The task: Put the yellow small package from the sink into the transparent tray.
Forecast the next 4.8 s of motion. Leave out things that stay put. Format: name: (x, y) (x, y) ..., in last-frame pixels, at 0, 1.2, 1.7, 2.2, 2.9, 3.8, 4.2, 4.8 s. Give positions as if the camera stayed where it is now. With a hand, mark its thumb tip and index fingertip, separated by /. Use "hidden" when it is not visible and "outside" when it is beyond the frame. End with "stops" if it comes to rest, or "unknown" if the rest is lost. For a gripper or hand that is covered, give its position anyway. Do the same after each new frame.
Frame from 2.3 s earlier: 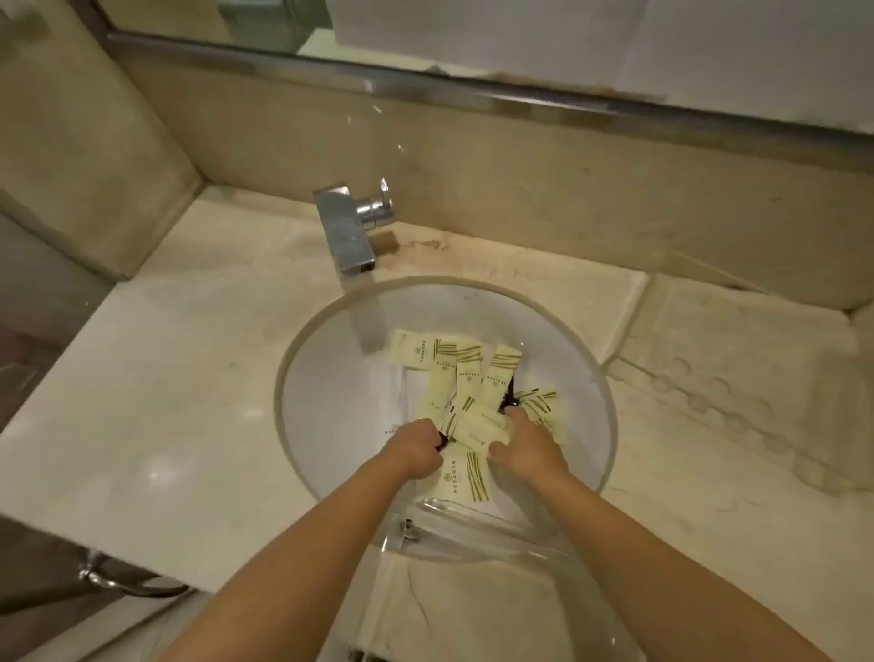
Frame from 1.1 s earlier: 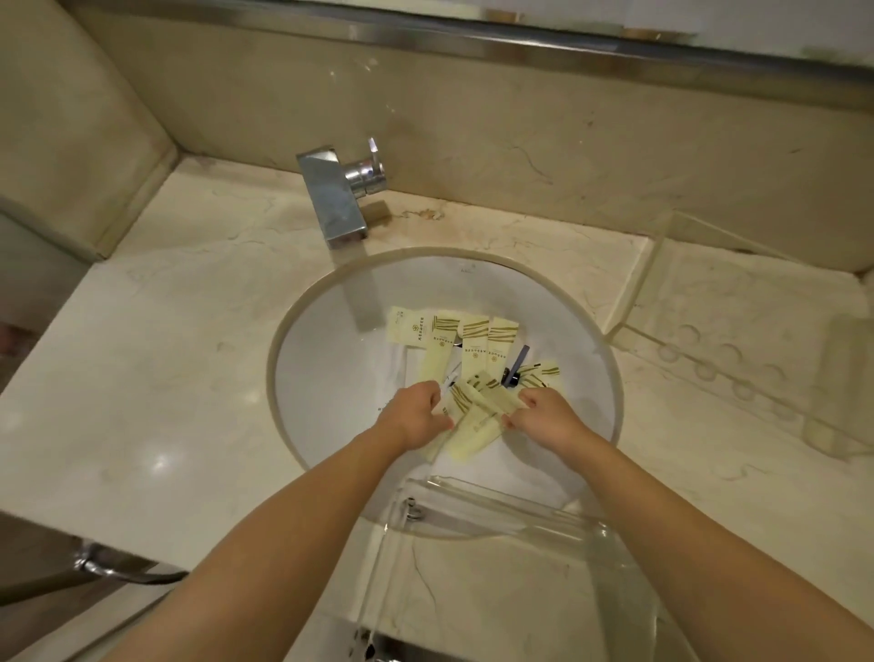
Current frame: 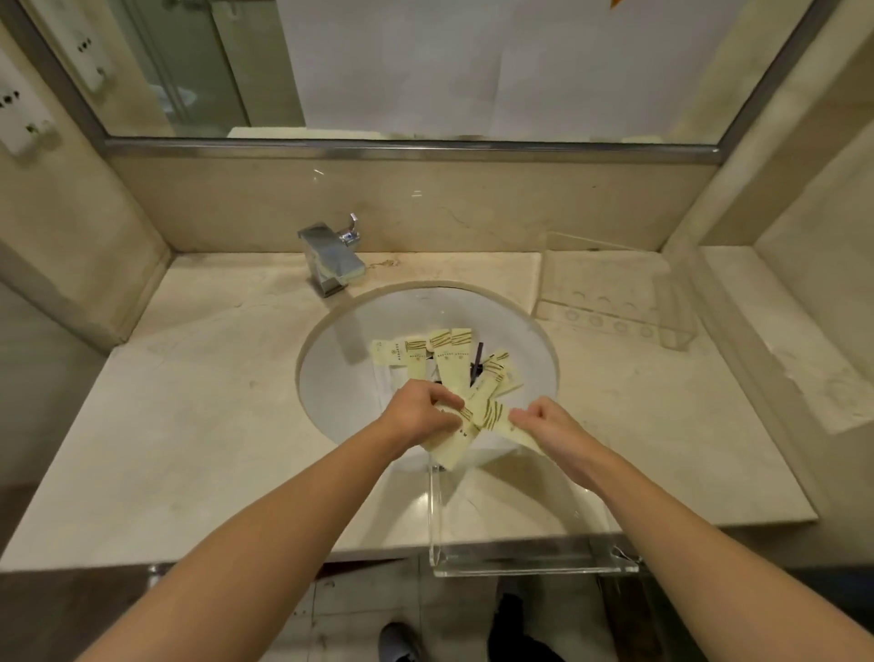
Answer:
square yellow packet: (448, 438) (485, 515) (475, 523) (449, 528) (448, 537) stops
square yellow packet: (512, 423) (552, 506) (554, 522) (529, 516) (527, 524) stops
left hand: (459, 421)/(465, 404) (451, 483)/(465, 482) (441, 485)/(451, 487) (413, 508)/(418, 497) (455, 431)/(459, 430) (402, 369)/(393, 371) (391, 363)/(381, 359) (378, 369)/(376, 365)
right hand: (507, 410)/(519, 422) (550, 492)/(557, 489) (556, 502)/(555, 495) (522, 501)/(526, 491) (501, 427)/(513, 426) (497, 380)/(506, 371) (496, 384)/(500, 364) (488, 383)/(484, 362)

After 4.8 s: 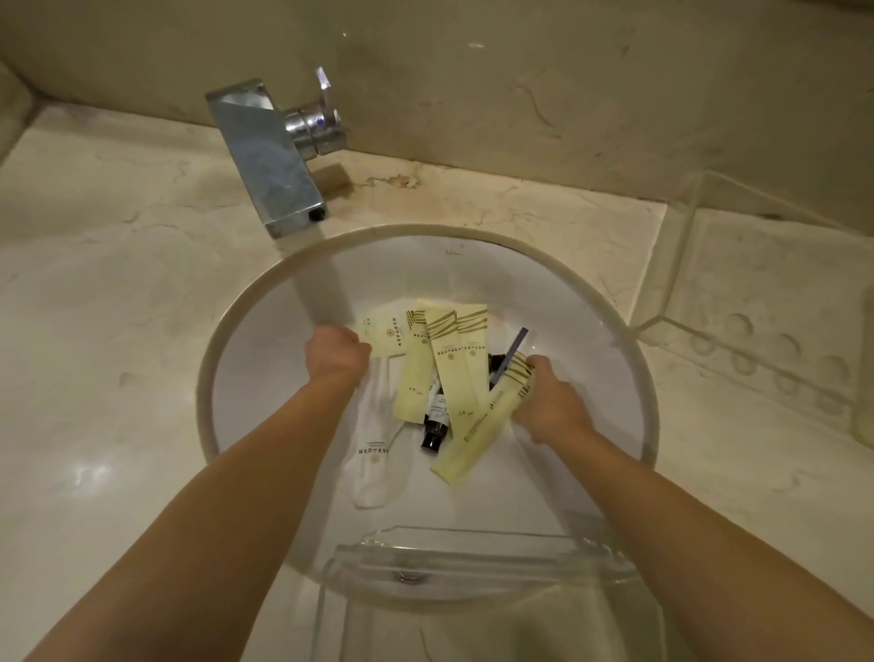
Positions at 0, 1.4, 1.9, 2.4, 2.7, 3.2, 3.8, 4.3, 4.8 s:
square yellow packet: (382, 332) (415, 380) (432, 497) (386, 558) outside outside outside outside outside
square yellow packet: (526, 382) (531, 431) (556, 513) (540, 562) (549, 633) outside stops
left hand: (361, 348)/(358, 344) (373, 388)/(383, 355) (408, 483)/(400, 502) (385, 536)/(371, 471) (420, 594)/(427, 578) outside/(452, 654) outside outside (427, 540)/(432, 527)
right hand: (523, 406)/(523, 367) (530, 403)/(518, 405) (546, 452)/(529, 487) (529, 556)/(542, 517) (531, 600)/(524, 568) outside outside outside (517, 556)/(523, 570)

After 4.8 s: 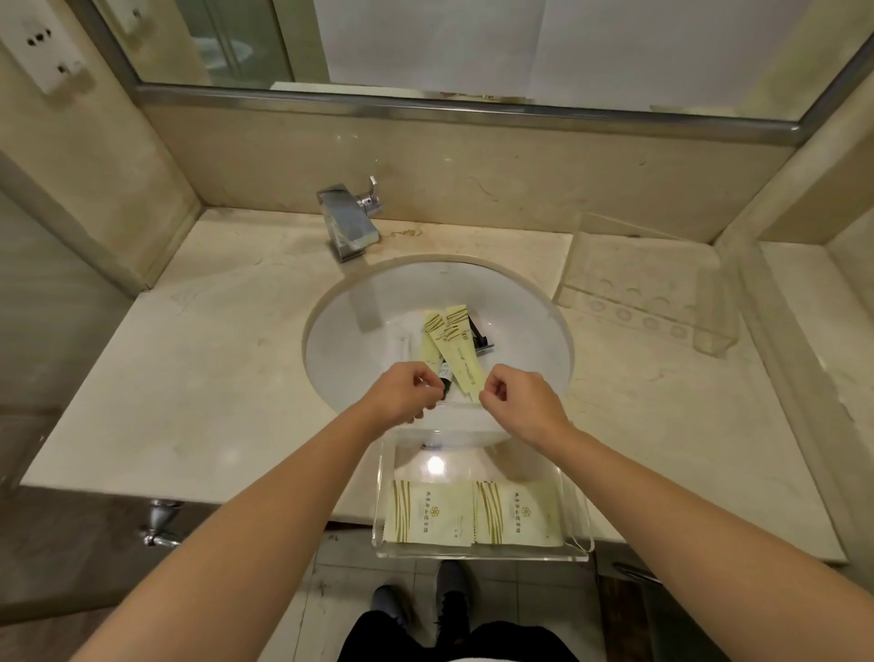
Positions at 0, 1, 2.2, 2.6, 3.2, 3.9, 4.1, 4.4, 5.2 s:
long yellow packet: (448, 349) (448, 349) (418, 339) (411, 352) (390, 340) (436, 360) (450, 392) (450, 429) (468, 452)
long yellow packet: (466, 359) (466, 359) (471, 353) (476, 338) (498, 345) (511, 383) (514, 396) (507, 408) (517, 435)
left hand: (438, 389)/(441, 389) (435, 354)/(441, 354) (421, 323)/(418, 321) (430, 329)/(422, 330) (408, 295)/(408, 301) (418, 339)/(417, 327) (420, 360)/(425, 362) (408, 402)/(413, 377) (419, 436)/(427, 429)
right hand: (485, 392)/(489, 398) (476, 375)/(486, 372) (478, 358)/(489, 358) (483, 351)/(481, 352) (491, 362)/(513, 354) (513, 383)/(511, 384) (511, 391)/(513, 397) (508, 403)/(508, 408) (520, 431)/(514, 436)

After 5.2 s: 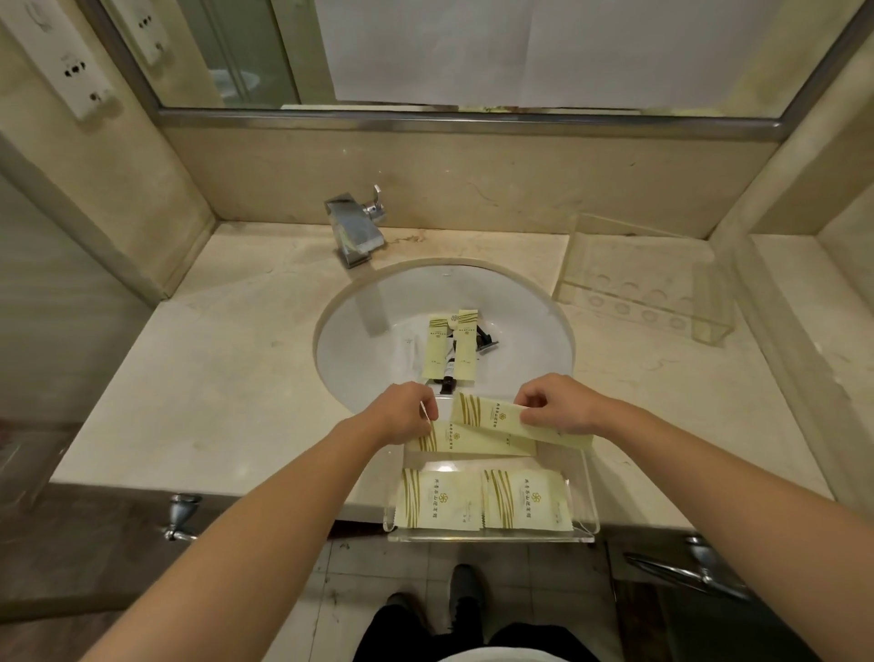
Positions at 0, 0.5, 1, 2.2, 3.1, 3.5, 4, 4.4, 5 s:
long yellow packet: (474, 440) (466, 453) (432, 457) (416, 454) (416, 454) hidden hidden hidden hidden
long yellow packet: (520, 420) (512, 437) (491, 446) (474, 455) stops
long yellow packet: (436, 348) (436, 348) (436, 348) (436, 348) (436, 348) (436, 348) (439, 349) (436, 352) (416, 325)
long yellow packet: (466, 345) (466, 345) (466, 345) (466, 345) (466, 345) (466, 345) (471, 343) (470, 348) (454, 324)
left hand: (426, 425)/(434, 418) (410, 429)/(430, 428) (412, 426)/(430, 415) (421, 417)/(429, 418) (431, 360)/(429, 361) (444, 363)/(439, 360) (439, 363)/(439, 359) (424, 369)/(427, 364) (454, 359)/(451, 354)
right hand: (523, 417)/(517, 421) (514, 431)/(504, 433) (496, 434)/(480, 437) (508, 403)/(499, 411) (484, 359)/(484, 363) (465, 358)/(461, 353) (474, 359)/(485, 359) (481, 362)/(479, 362) (471, 345)/(474, 345)

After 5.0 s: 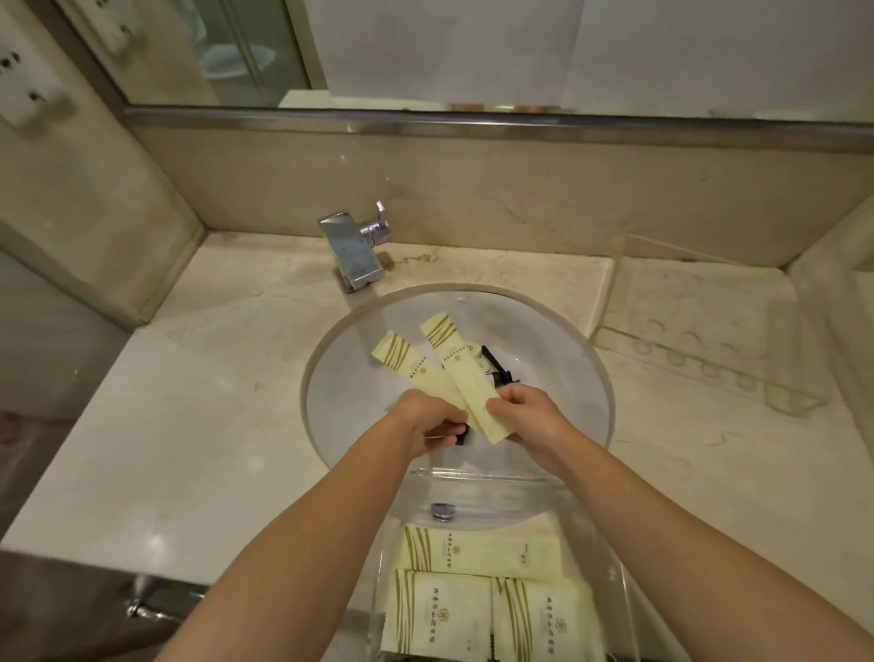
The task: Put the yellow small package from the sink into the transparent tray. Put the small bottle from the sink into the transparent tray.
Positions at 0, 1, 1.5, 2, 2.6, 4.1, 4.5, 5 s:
long yellow packet: (422, 374) (456, 517) (458, 534) (450, 548) (409, 556) (409, 556) (409, 556) hidden
long yellow packet: (467, 378) (497, 485) (493, 504) (487, 508) (479, 519) stops
left hand: (465, 421)/(461, 413) (403, 501)/(386, 509) (410, 514)/(394, 514) (407, 510)/(392, 503) (402, 484)/(391, 483) (411, 467)/(383, 471) (398, 416)/(385, 442) (410, 421)/(403, 431)
right hand: (486, 405)/(490, 405) (542, 511)/(550, 505) (547, 515)/(545, 517) (542, 504)/(538, 492) (518, 501)/(528, 486) (557, 474)/(559, 487) (556, 446)/(553, 459) (533, 424)/(530, 430)

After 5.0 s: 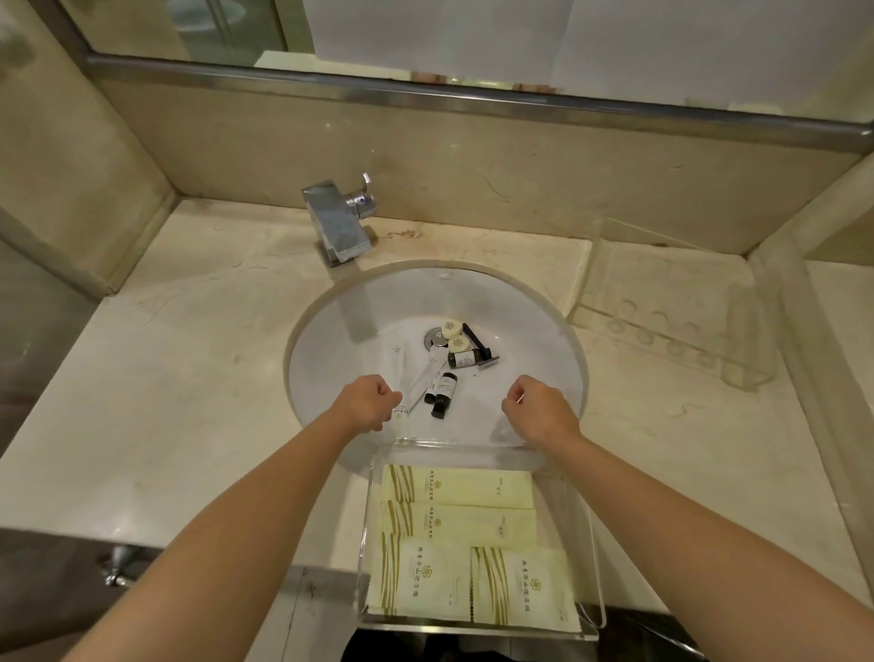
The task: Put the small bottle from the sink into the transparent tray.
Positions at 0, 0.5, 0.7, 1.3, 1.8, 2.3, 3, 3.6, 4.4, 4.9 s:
small dark bottle with white label: (467, 359) (467, 359) (467, 359) (468, 358) (466, 361) (448, 365) (443, 378) (435, 434) (410, 541) (401, 586)
small dark bottle with white label: (444, 393) (444, 393) (443, 393) (484, 384) (487, 398) (492, 366) (517, 373) (512, 427) (484, 537) (481, 583)
left hand: (394, 395)/(387, 404) (423, 386)/(431, 386) (425, 368)/(431, 364) (466, 365)/(454, 351) (460, 367)/(449, 361) (430, 357)/(434, 369) (429, 382)/(432, 373) (425, 449)/(428, 419) (400, 546)/(391, 523) (393, 590)/(372, 564)
right hand: (513, 399)/(510, 404) (454, 407)/(448, 384) (447, 405)/(440, 382) (486, 395)/(492, 373) (483, 406)/(488, 407) (491, 370)/(493, 371) (517, 386)/(514, 362) (506, 450)/(504, 427) (482, 559)/(487, 537) (479, 603)/(480, 578)

